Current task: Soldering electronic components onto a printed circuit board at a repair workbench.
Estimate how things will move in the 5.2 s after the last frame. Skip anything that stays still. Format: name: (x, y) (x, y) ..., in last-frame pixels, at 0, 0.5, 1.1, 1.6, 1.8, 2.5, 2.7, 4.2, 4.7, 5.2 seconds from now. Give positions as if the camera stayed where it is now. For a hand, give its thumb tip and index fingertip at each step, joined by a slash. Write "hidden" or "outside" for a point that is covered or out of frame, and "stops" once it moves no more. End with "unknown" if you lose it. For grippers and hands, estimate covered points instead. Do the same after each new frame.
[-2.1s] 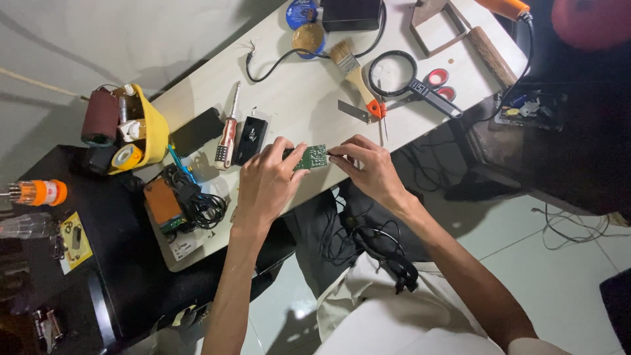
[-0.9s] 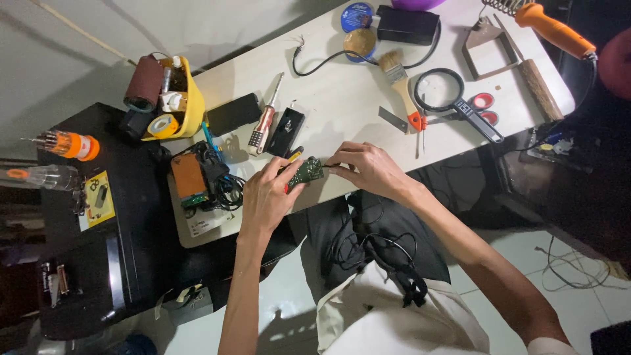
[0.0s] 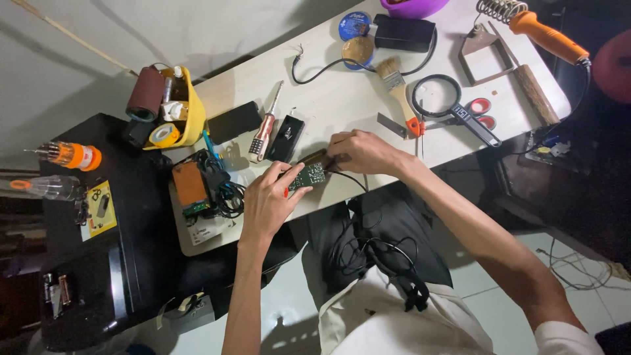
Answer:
green circuit board: (306, 177) (326, 168) (338, 162) (338, 164) (338, 163) (343, 165) (342, 165) (333, 171) stops
yellow and black pliers: (312, 159) (348, 164) (326, 179) stops
black power cable: (361, 183) (379, 184) (387, 181) (386, 180) (387, 180) (388, 182) (387, 188) stops
red solder wire spool: (286, 192) (307, 179) (318, 168) (320, 171) (321, 172) (325, 175) (323, 175) (308, 239) (312, 234) (306, 223)
left hand: (309, 189)/(303, 167) (327, 180)/(327, 158) (339, 178)/(338, 152) (342, 179)/(337, 154) (343, 178)/(338, 153) (346, 180)/(341, 152) (350, 185)/(340, 152) (327, 224)/(324, 227) (330, 220)/(330, 222) (326, 207)/(322, 201)
right hand: (337, 167)/(329, 161) (368, 171)/(360, 169) (371, 174)/(369, 168) (372, 173)/(371, 167) (373, 175)/(372, 166) (374, 180)/(375, 161) (407, 182)/(410, 170) unknown

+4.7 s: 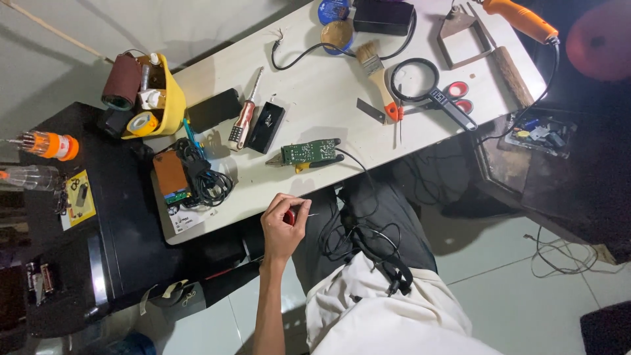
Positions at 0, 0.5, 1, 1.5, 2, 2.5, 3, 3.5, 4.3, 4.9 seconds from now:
green circuit board: (309, 152) (309, 152) (305, 149) (301, 149) (300, 149) (307, 148) (315, 147) (315, 146) (330, 151) (318, 148)
black power cable: (366, 172) (366, 172) (361, 167) (353, 167) (351, 167) (362, 165) (363, 165) (369, 182) (378, 187) (375, 187)
red solder wire spool: (290, 217) (283, 206) (267, 172) (270, 172) (268, 172) (286, 181) hidden hidden (307, 166) hidden
left hand: (308, 202)/(307, 205) (303, 189)/(299, 183) (302, 167)/(275, 136) (297, 162)/(277, 134) (295, 162)/(278, 134) (309, 166)/(296, 141) (319, 161)/(316, 137) (320, 161)/(318, 134) (332, 166)/(334, 138) (319, 162)/(321, 140)

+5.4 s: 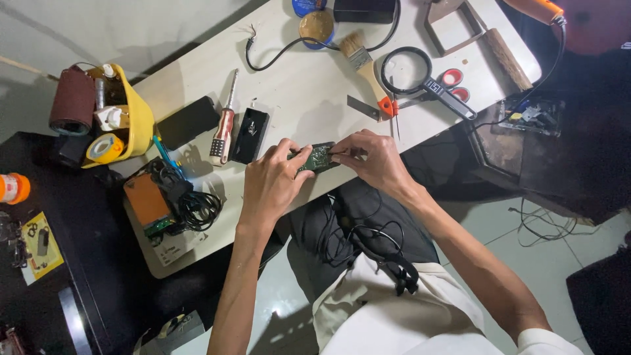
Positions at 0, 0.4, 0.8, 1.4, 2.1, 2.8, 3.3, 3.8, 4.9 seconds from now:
black power cable: (378, 194) (363, 161) (355, 163) (350, 162) (362, 172) stops
red solder wire spool: hidden hidden hidden hidden hidden (242, 302) (283, 296) (319, 291) (275, 222)
left hand: (310, 172)/(311, 149) (308, 174)/(309, 148) (303, 175)/(310, 149) (304, 173)/(310, 150) (311, 174)/(311, 149) (293, 270)/(287, 278) unknown
right hand: (337, 159)/(333, 150) (339, 158)/(335, 149) (332, 164)/(328, 162) (332, 162)/(327, 163) (343, 172)/(342, 163) (453, 263)/(446, 250) unknown

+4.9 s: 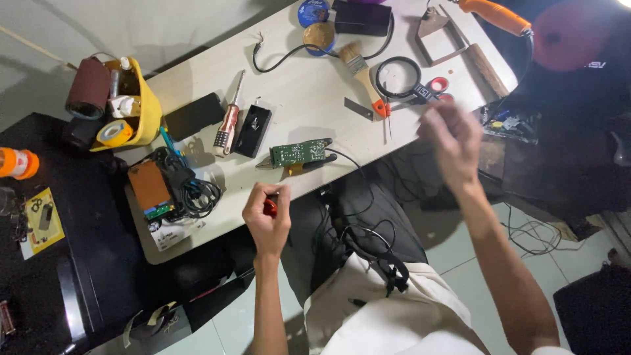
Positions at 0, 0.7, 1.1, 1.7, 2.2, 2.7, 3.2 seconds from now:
red solder wire spool: (269, 207) (271, 192) stops
orange soldering iron: (490, 14) (480, 15) (496, 40) (396, 117) (356, 41) (352, 37) (399, 94)
left hand: (285, 186)/(285, 194) (285, 173)/(282, 180) (286, 173)/(284, 177) (283, 169)/(283, 179) (281, 171)/(283, 178) (284, 177)/(283, 181) (287, 171)/(287, 179)
right hand: (423, 114)/(425, 106) (479, 4)/(490, 0) (495, 28)/(489, 23) (381, 113)/(389, 99) (347, 46)/(352, 33) (344, 40)/(348, 35) (385, 92)/(387, 80)

